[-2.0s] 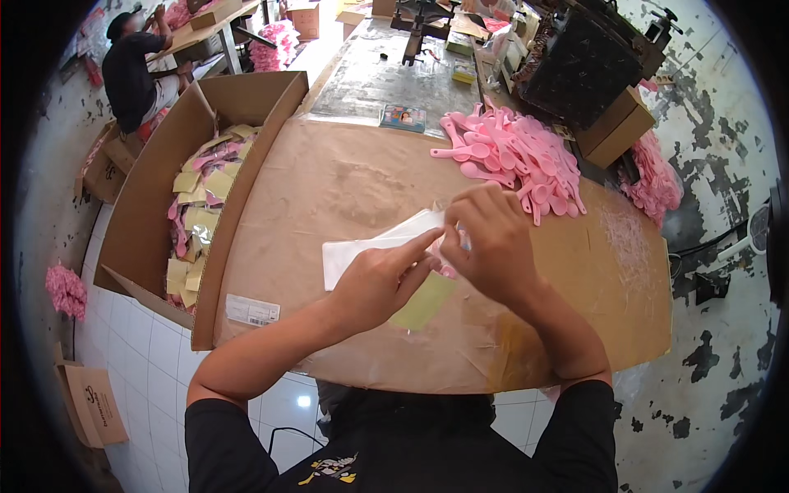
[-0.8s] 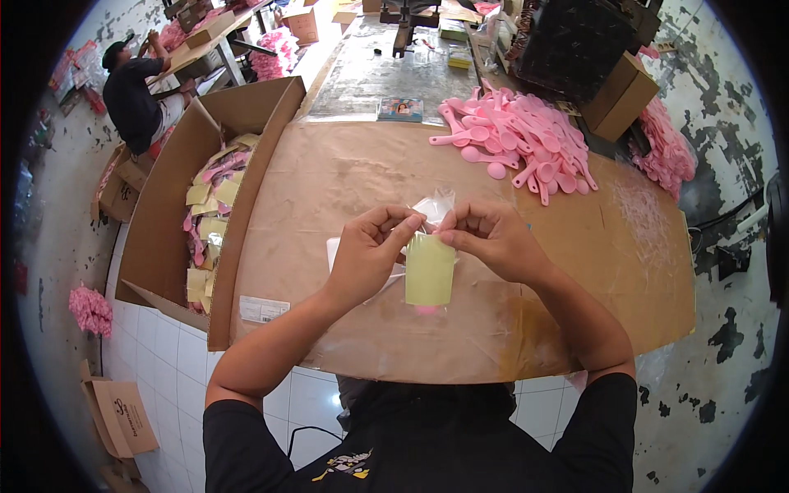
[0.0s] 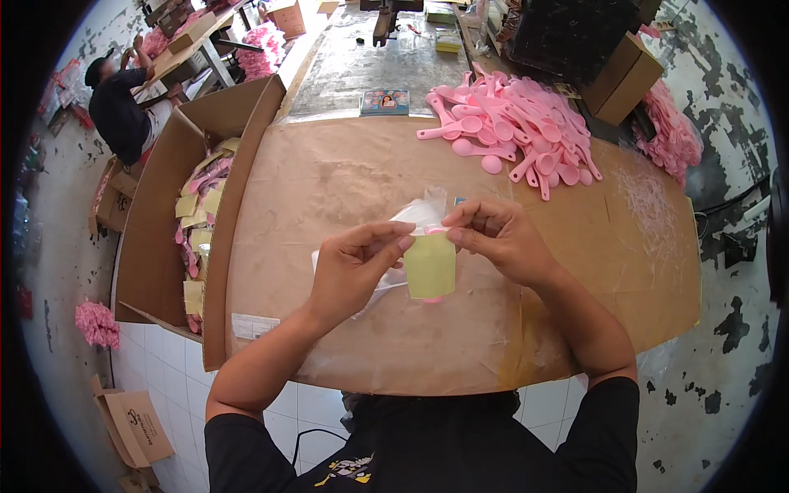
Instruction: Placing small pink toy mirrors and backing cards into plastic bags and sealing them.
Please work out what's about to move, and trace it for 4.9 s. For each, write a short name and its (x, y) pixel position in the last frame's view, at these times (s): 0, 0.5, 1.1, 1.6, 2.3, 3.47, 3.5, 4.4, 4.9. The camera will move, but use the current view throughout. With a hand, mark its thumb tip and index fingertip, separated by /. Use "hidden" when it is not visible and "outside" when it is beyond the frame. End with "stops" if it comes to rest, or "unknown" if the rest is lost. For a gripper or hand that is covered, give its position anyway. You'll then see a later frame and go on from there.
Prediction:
clear plastic bag: hidden hidden hidden hidden (412, 255) (385, 275) (384, 275) (407, 286) (403, 278)
blue picture card with yellow back: hidden hidden hidden hidden (482, 220) (464, 226) (463, 226) (411, 285) (403, 275)
left hand: (404, 240)/(412, 227) (395, 244)/(408, 230) (402, 236)/(405, 217) (413, 256)/(414, 244) (414, 277)/(414, 254) (407, 243)/(408, 242) (408, 244)/(408, 243) (416, 257)/(421, 238) (408, 245)/(415, 230)
right hand: (452, 231)/(447, 226) (463, 236)/(449, 230) (452, 237)/(442, 223) (456, 249)/(451, 238) (499, 223)/(497, 197) (480, 215)/(473, 193) (480, 216)/(473, 194) (454, 253)/(445, 250) (542, 166)/(536, 153)

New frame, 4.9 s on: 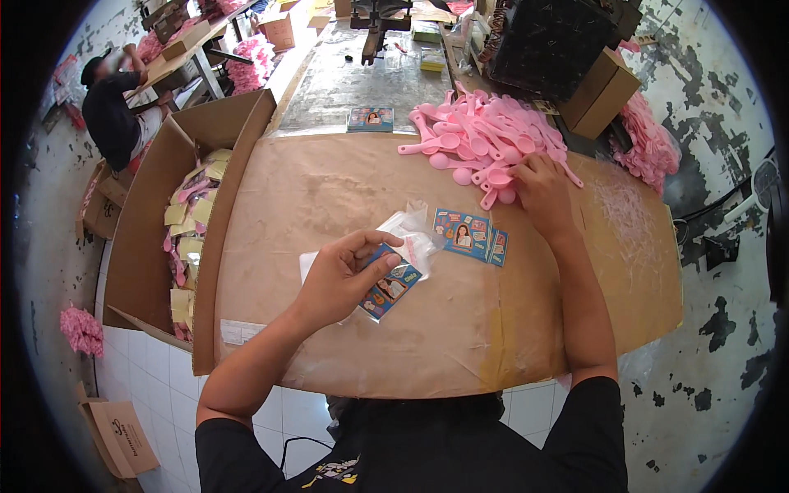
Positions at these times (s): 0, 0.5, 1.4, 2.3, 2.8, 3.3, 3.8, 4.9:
clear plastic bag: (387, 286) (389, 288) (394, 319) (475, 186) (447, 198) (460, 206) (472, 196) (438, 198)
blue picture card with yellow back: (387, 282) (390, 287) (395, 324) (475, 195) (446, 206) (461, 217) (475, 206) (437, 206)
pink toy mirror: hidden (439, 238) (396, 311) hidden hidden hidden hidden hidden
left hand: (392, 254)/(399, 241) (398, 257)/(405, 243) (407, 283)/(422, 264) (437, 129)/(449, 73) (453, 173)/(450, 119) (446, 184)/(458, 151) (458, 198)/(478, 142) (439, 149)/(448, 118)
right hand: (520, 180)/(514, 168) (461, 234)/(434, 213) (448, 275)/(420, 276) (491, 119)/(488, 105) (482, 132)/(480, 109) (483, 150)/(474, 125) (497, 140)/(496, 117) (479, 112)/(486, 98)

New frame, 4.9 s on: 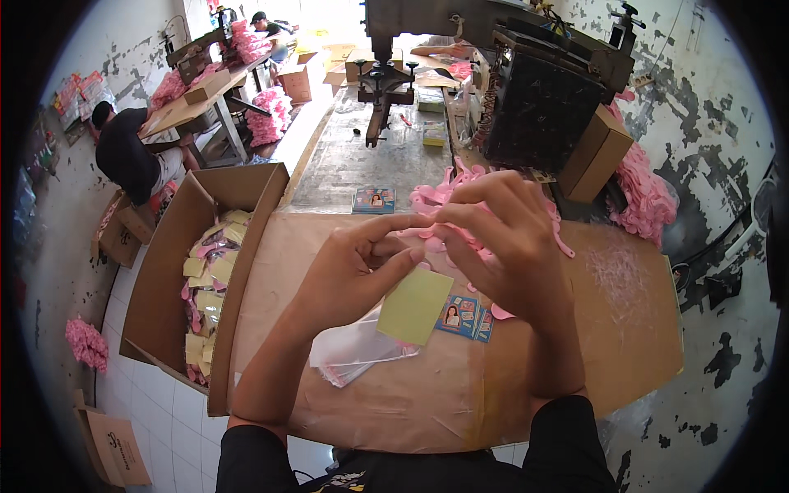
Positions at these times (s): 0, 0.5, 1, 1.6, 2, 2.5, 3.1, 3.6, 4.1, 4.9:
clear plastic bag: (415, 299) (411, 302) (376, 271) (421, 286) (438, 281) (444, 295) (440, 294) (436, 282) (430, 280) hidden
blue picture card with yellow back: (414, 306) (409, 307) (376, 275) (421, 289) (438, 283) (444, 300) (440, 294) (436, 282) (430, 280) hidden
clear plastic bag: (362, 344) (362, 344) (362, 344) (362, 344) (362, 344) (362, 344) (362, 344) (362, 344) (362, 344) (381, 342)
left hand: (419, 254)/(430, 222) (417, 269)/(428, 231) (379, 229)/(389, 192) (416, 242)/(423, 235) (424, 253)/(431, 225) (418, 259)/(431, 239) (412, 267)/(431, 248) (411, 253)/(422, 235) (403, 271)/(404, 247) (390, 346)/(384, 324)
right hand: (451, 225)/(454, 216) (443, 228)/(437, 221) (641, 242)/(637, 233) (474, 299)/(465, 253) (457, 263)/(452, 236) (478, 255)/(466, 238) (481, 264)/(464, 251) (464, 261)/(452, 227) (465, 277)/(454, 249) (467, 288)/(465, 269)

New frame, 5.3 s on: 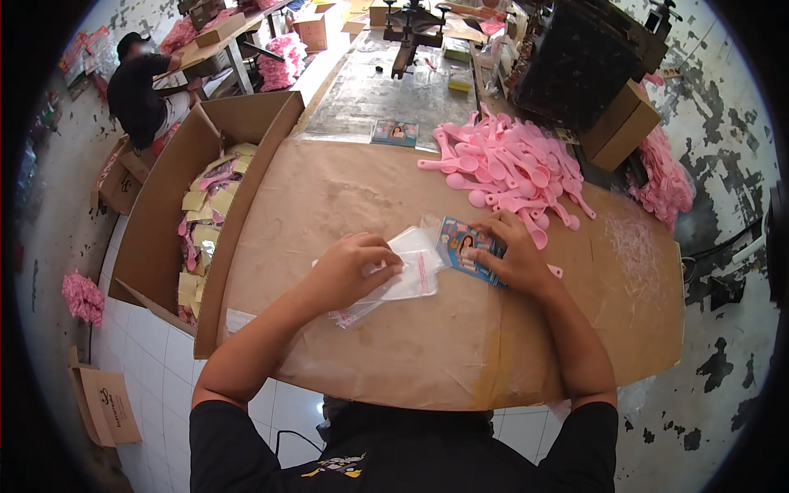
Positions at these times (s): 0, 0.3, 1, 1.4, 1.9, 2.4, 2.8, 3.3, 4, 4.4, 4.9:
pink toy mirror: (552, 270) (552, 270) (552, 270) (552, 270) (552, 270) (552, 270) (552, 270) (529, 257) (440, 261) (422, 288) (394, 323)
clear plastic bag: (397, 276) (376, 266) (376, 297) (372, 297) (380, 285) (402, 302) (397, 311) (388, 299) (386, 307) (392, 318) (394, 329)
blue picture card with yellow back: (467, 248) (475, 246) (449, 251) (449, 256) (459, 248) (437, 281) (412, 304) (399, 287) (390, 301) (394, 316) (388, 337)
left hand: (396, 275)/(396, 266) (384, 246)/(389, 254) (403, 268)/(404, 274) (400, 266)/(403, 263) (403, 272)/(410, 256) (413, 290)/(419, 262) (411, 289)/(420, 267) (405, 265)/(410, 262) (409, 270)/(415, 264) (416, 285)/(423, 276) (413, 290)/(429, 278)
right hand: (473, 254)/(474, 224) (476, 238)/(480, 209) (455, 258)/(455, 230) (455, 265)/(453, 242) (466, 255)/(472, 225) (439, 283)/(442, 254) (430, 302)/(427, 290) (544, 260)/(544, 250) (470, 248)/(461, 243) (443, 277)/(422, 251) (436, 300)/(422, 283)

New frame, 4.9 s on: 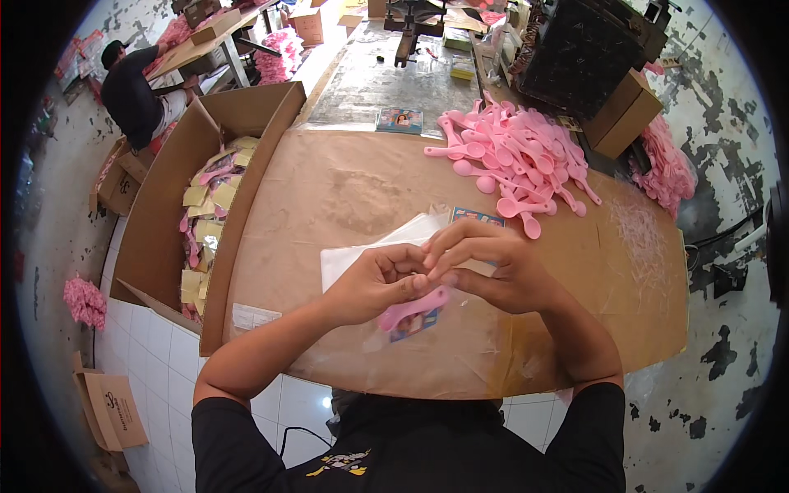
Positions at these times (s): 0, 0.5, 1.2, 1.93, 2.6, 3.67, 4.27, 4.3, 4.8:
pink toy mirror: (411, 308) (442, 287) hidden hidden (433, 344) (440, 329) (444, 319) stops
clear plastic bag: (408, 316) (442, 283) (429, 318) (428, 307) (432, 300) (438, 294) (439, 293) (439, 292) (439, 283)
blue picture card with yellow back: (412, 320) (419, 323) (428, 325) (427, 314) (432, 305) (438, 296) (439, 293) (439, 292) (439, 283)
left hand: (425, 277)/(439, 264) (433, 295)/(449, 260) (425, 281)/(432, 262) (423, 265)/(436, 249) (424, 255)/(430, 238) (422, 263)/(430, 253) (412, 261)/(426, 253) stops
right hand: (449, 285)/(435, 268) (467, 261)/(457, 250) (439, 273)/(442, 260) (647, 255)/(644, 249) (648, 229)/(652, 205) (460, 264)/(451, 251) (471, 269)/(459, 261) (473, 269)/(460, 261) (465, 266)/(459, 241)

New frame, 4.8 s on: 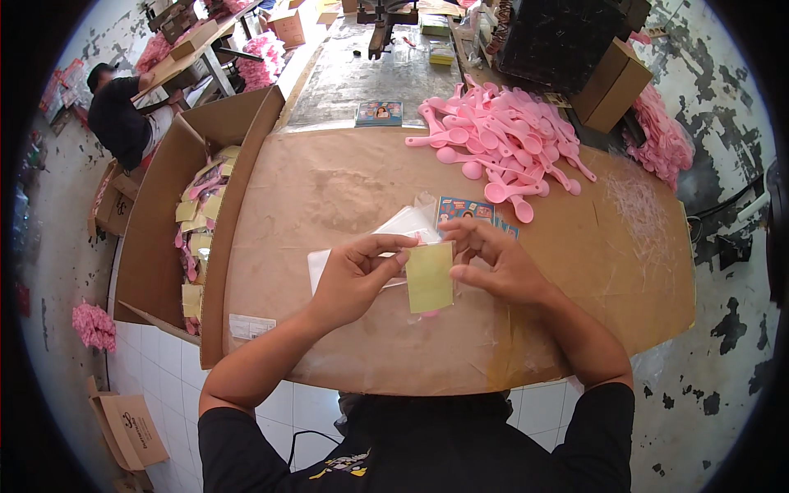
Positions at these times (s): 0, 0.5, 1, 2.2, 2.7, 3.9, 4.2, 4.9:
pink toy mirror: (430, 313) (356, 198) hidden hidden hidden hidden hidden hidden
clear plastic bag: (430, 277) (319, 177) hidden hidden hidden hidden hidden hidden
blue picture card with yellow back: (430, 277) (312, 172) hidden hidden hidden hidden hidden hidden
clear plastic bag: (357, 271) (357, 271) (394, 262) (391, 266) (385, 266) (385, 279) (401, 288) (395, 290)
blue picture card with yellow back: (466, 214) (466, 214) (467, 225) (420, 302) (420, 295) (444, 270) (437, 266) (399, 286)
left hand: (402, 255)/(412, 241) (305, 198)/(316, 169) (409, 281)/(412, 264) (401, 259)/(400, 241) (398, 266)/(401, 244) (407, 268)/(409, 231) (418, 285)/(422, 244) (411, 267)/(419, 245)
right hand: (456, 258)/(447, 232) (481, 223)/(474, 204) (479, 228)/(484, 204) (440, 291)/(434, 283) (441, 288)/(432, 276) (462, 261)/(453, 242) (458, 256)/(464, 235) (515, 194)/(518, 181)

